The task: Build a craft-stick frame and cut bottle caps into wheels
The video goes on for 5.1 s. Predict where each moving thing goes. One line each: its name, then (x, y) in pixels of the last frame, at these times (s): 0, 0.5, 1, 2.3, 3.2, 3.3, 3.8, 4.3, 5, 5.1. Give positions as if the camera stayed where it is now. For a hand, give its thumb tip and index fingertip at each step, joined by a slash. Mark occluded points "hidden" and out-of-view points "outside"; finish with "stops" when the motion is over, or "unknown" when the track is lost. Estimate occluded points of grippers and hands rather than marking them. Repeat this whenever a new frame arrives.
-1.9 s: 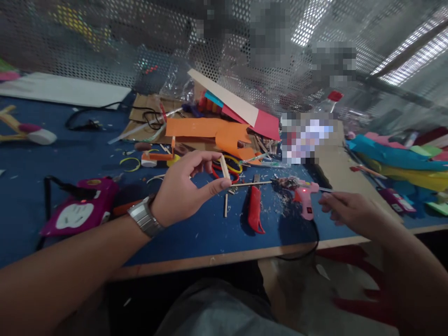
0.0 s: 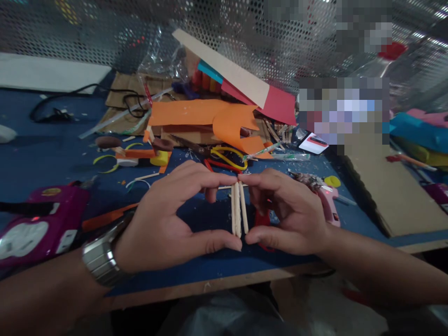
wooden craft-stick bundle: (236, 209) (238, 209) (237, 209) (232, 210) (228, 211) (229, 213) (233, 221) (230, 226) (231, 248) (231, 249)
single short wooden stick: (244, 208) (243, 208) (241, 209) (236, 210) (232, 211) (233, 213) (237, 220) (234, 225) hidden hidden
left hand: (247, 246)/(240, 186) (247, 246)/(240, 186) (248, 244)/(243, 188) (241, 227)/(238, 192) (231, 230)/(229, 193) (230, 233)/(228, 195) (234, 243)/(231, 206) (230, 248)/(232, 210) (227, 266)/(221, 240) (227, 266)/(222, 239)
right hand: (238, 242)/(235, 181) (238, 245)/(234, 181) (239, 242)/(231, 180) (240, 234)/(227, 179) (240, 223)/(227, 186) (243, 217)/(235, 203) (243, 219)/(238, 222) (240, 227)/(235, 228) (237, 246)/(218, 237) (236, 246)/(220, 242)

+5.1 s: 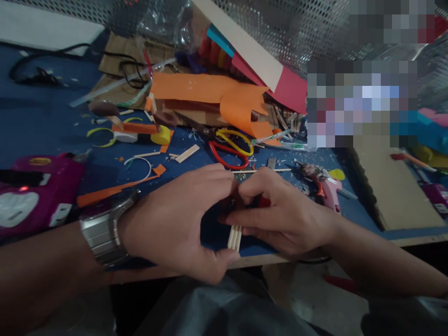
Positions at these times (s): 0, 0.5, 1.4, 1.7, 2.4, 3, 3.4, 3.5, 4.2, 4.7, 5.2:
wooden craft-stick bundle: (236, 231) (236, 233) (237, 232) (237, 233) (237, 243) (238, 240) (244, 237) (247, 231) (240, 216) stops
left hand: (231, 247)/(228, 221) (231, 249)/(231, 221) (234, 253)/(232, 227) (236, 258)/(230, 225) (232, 270)/(243, 230) (234, 272)/(242, 225) (251, 282)/(240, 219) (254, 281)/(240, 216) (264, 270)/(236, 209) (252, 263)/(237, 212) (254, 265)/(240, 209)
right hand: (241, 228)/(224, 223) (236, 225)/(230, 230) (240, 244)/(227, 239) (245, 248)/(225, 229) (244, 227)/(234, 230) (246, 221)/(235, 229) (247, 225)/(235, 225) (251, 224)/(236, 221) (248, 209)/(232, 206) (240, 223)/(228, 206) (242, 209)/(229, 210)

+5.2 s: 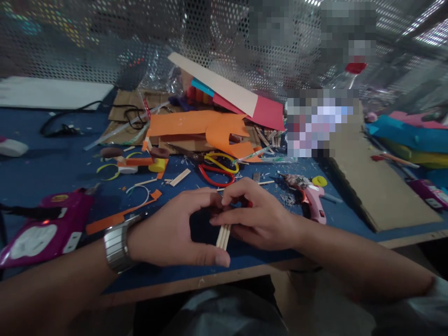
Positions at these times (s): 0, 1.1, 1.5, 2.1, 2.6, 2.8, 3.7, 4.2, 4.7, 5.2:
wooden craft-stick bundle: (225, 231) (215, 194) (221, 201) (221, 207) (221, 208) (221, 209) (220, 204) (220, 203) (220, 204) (220, 209)
left hand: (234, 272)/(224, 224) (227, 218)/(218, 174) (230, 230)/(226, 181) (232, 235)/(225, 189) (235, 235)/(226, 192) (235, 236)/(227, 191) (233, 231)/(225, 184) (231, 230)/(227, 183) (233, 232)/(228, 184) (236, 247)/(224, 190)
right hand: (225, 223)/(214, 225) (228, 201)/(224, 189) (227, 202)/(229, 203) (223, 207)/(228, 195) (223, 208)/(225, 196) (223, 208)/(227, 195) (221, 221)/(222, 190) (221, 223)/(223, 188) (220, 226)/(223, 190) (225, 225)/(226, 210)

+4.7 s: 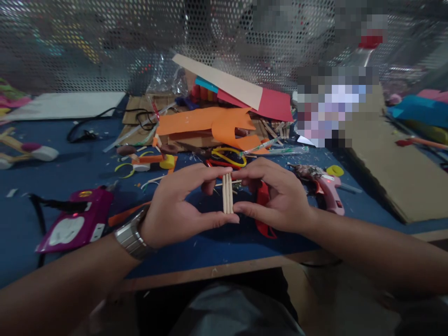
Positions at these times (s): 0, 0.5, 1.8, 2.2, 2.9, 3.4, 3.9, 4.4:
wooden craft-stick bundle: (227, 193) (228, 198) (229, 202) (230, 204) (229, 201) (229, 202) (229, 200) (232, 207)
left hand: (242, 221)/(234, 173) (245, 234)/(231, 180) (248, 239)/(231, 187) (248, 241)/(231, 188) (246, 239)/(228, 184) (246, 234)/(229, 184) (243, 232)/(229, 183) (246, 242)/(234, 190)
right hand: (229, 214)/(230, 179) (234, 213)/(233, 198) (238, 202)/(227, 199) (238, 198)/(229, 190) (239, 197)/(229, 183) (240, 199)/(225, 188) (241, 216)/(221, 215) (236, 210)/(221, 205)

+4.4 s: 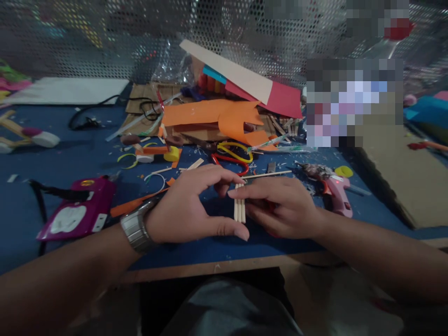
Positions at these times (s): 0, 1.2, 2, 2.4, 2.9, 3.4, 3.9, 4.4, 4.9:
wooden craft-stick bundle: (239, 203) (257, 177) (253, 174) (255, 177) (258, 184) (257, 186) (258, 181) (258, 185) (259, 192)
small flat craft-stick panel: hidden hidden (236, 190) (235, 189) (233, 190) (228, 199) (231, 201) stops
left hand: (253, 239)/(241, 186) (200, 173)/(201, 173) (235, 202)/(237, 195) (236, 202)/(237, 195) (239, 198)/(237, 189) (239, 198)/(237, 189) (239, 199)/(240, 189) (239, 189)/(241, 190) (249, 194)/(239, 189)
right hand: (243, 207)/(228, 201) (248, 186)/(248, 186) (242, 180)/(243, 179) (242, 184)/(242, 180) (242, 189)/(241, 187) (242, 189)/(239, 187) (242, 187)/(239, 186) (242, 190)/(238, 187) (243, 195)/(239, 190)

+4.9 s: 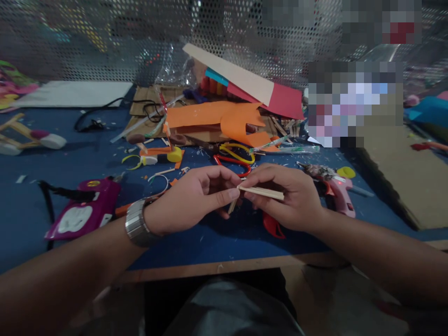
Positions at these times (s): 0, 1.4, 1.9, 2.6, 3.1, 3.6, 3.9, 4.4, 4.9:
wooden craft-stick bundle: (262, 192) (258, 192) (259, 191) (262, 192) (261, 192) (259, 190) (259, 191) (260, 191) (252, 185)
small flat craft-stick panel: (234, 202) (240, 190) (241, 191) (241, 191) (242, 192) (239, 189) (240, 189) (240, 190) (233, 185)
left hand: (252, 194)/(242, 190) (247, 195)/(247, 188) (247, 195)/(247, 188) (244, 199)/(250, 189) (242, 199)/(250, 189) (238, 196)/(244, 187) (238, 197)/(247, 186) (239, 198)/(250, 188) (236, 193)/(240, 183)
right hand: (246, 196)/(242, 190) (244, 199)/(248, 192) (244, 199)/(248, 192) (244, 202)/(249, 193) (244, 203)/(249, 192) (245, 204)/(250, 186) (247, 200)/(250, 190) (246, 200)/(248, 191) (241, 205)/(243, 177)

